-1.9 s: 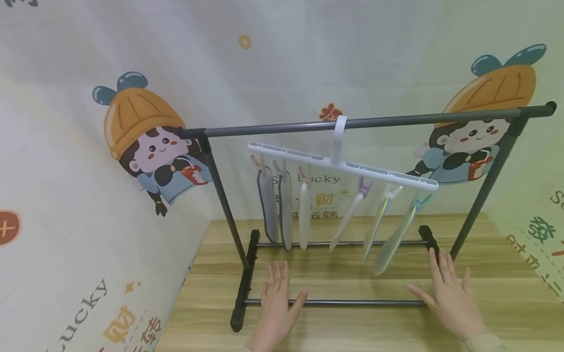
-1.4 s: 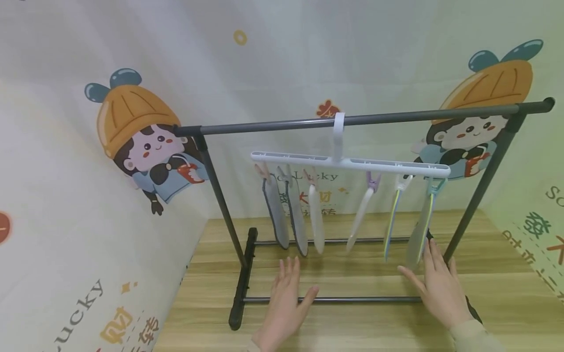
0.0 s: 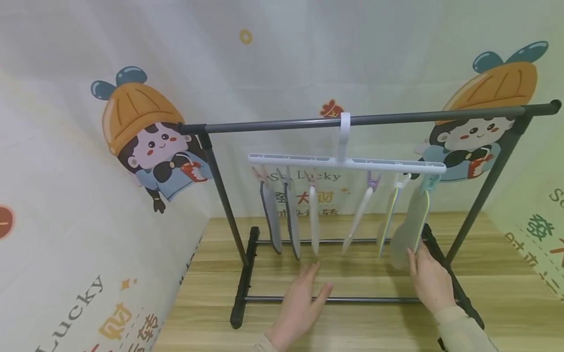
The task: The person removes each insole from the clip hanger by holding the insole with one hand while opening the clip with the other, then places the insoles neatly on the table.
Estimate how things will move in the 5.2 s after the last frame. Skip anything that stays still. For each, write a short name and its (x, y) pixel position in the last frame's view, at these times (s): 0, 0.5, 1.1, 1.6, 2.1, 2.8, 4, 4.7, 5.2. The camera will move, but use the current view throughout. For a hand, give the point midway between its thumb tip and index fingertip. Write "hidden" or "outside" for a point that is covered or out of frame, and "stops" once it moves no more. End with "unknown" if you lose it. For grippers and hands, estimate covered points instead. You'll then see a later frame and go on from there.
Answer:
beige and blue insole: (411, 230) (413, 239) (426, 252) (430, 260) (432, 260) (432, 258) (440, 268) stops
left hand: (316, 265) (327, 263) (342, 263) (370, 252) (385, 240) (402, 223) (421, 216) (417, 217) (413, 218)
right hand: (395, 243) (397, 247) (399, 270) (399, 271) (400, 271) (400, 271) (403, 275) (402, 275) (408, 279)

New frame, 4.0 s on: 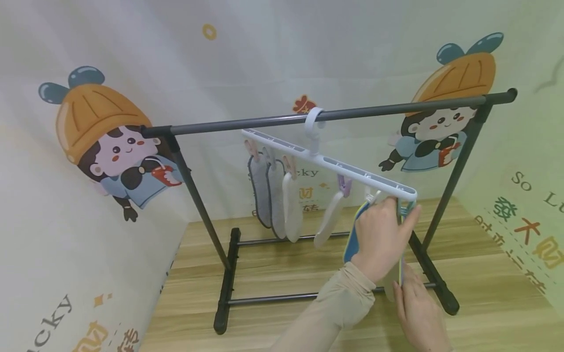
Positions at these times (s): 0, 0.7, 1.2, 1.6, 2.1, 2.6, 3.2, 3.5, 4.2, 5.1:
beige and blue insole: (396, 272) (395, 273) (399, 270) (404, 282) (429, 283) (431, 280) (438, 277) (455, 274) (468, 281) hidden
left hand: (394, 208) (392, 209) (388, 210) (388, 209) (393, 211) (398, 207) (396, 213) (380, 219) (352, 235) (328, 248)
right hand: (382, 266) (381, 266) (386, 270) (396, 280) (421, 286) (423, 283) (433, 284) (448, 287) (469, 287) unknown

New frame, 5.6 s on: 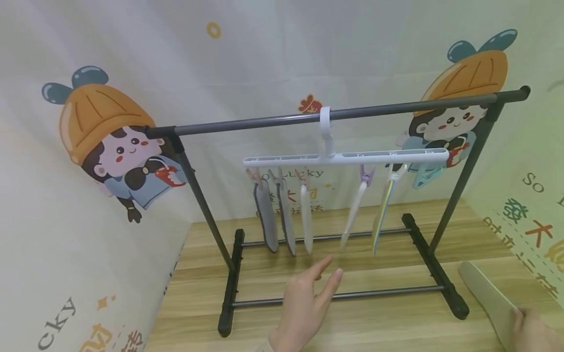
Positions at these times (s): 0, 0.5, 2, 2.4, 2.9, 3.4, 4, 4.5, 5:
beige and blue insole: (382, 216) (382, 216) (382, 216) (382, 216) (382, 216) (382, 216) (382, 216) (377, 199) (381, 206)
left hand: (325, 257) (318, 260) (314, 259) (314, 258) (314, 257) (313, 257) (309, 254) (308, 253) (317, 250)

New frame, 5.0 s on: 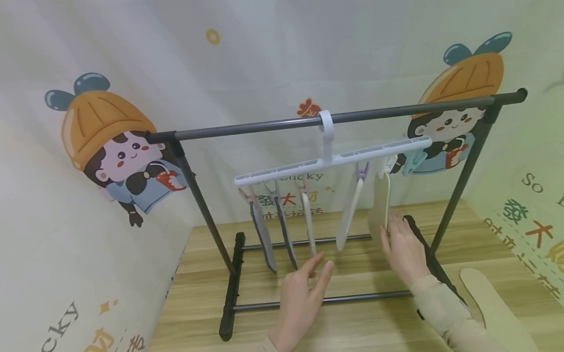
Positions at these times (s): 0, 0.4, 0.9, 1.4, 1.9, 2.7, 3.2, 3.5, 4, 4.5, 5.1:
beige and blue insole: (379, 209) (384, 217) (386, 227) (387, 231) (387, 236) (389, 242) (389, 244) (389, 243) (389, 248) (389, 261) (424, 278)
left hand: (317, 252) (322, 251) (345, 248) (368, 226) (375, 210) (383, 198) (387, 189) (386, 189) (383, 196) stops
right hand: (371, 217) (371, 227) (373, 236) (373, 242) (372, 243) (372, 248) (372, 248) (372, 247) (377, 250) (381, 263) (417, 276)

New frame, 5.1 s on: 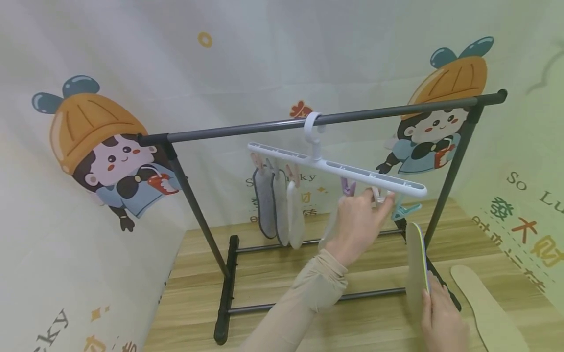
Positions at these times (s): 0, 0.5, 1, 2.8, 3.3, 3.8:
beige and blue insole: (416, 275) (428, 271) (436, 269) hidden (480, 300) (479, 296)
white clip hanger: (316, 163) (328, 159) stops
left hand: (373, 199) (374, 210) (344, 233) (310, 246) stops
right hand: (409, 273) (422, 273) (432, 274) unknown

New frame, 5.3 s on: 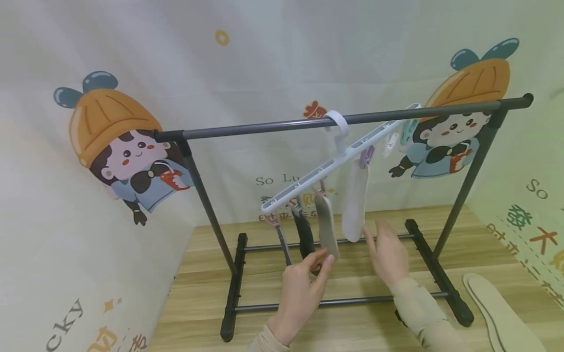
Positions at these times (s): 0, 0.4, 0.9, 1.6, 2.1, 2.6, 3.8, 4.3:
white insole: (355, 203) (355, 203) (357, 211) (373, 224) (378, 233) (382, 240) (384, 241) (385, 246)
white clip hanger: (342, 157) (342, 157) (342, 160) (345, 164) (344, 168) stops
left hand: (320, 249) (318, 249) (321, 248) (336, 238) (342, 228) (354, 202) (371, 189) (364, 189)
right hand: (357, 220) (346, 215) (349, 219) (353, 231) (355, 241) (357, 250) (359, 250) (363, 251)

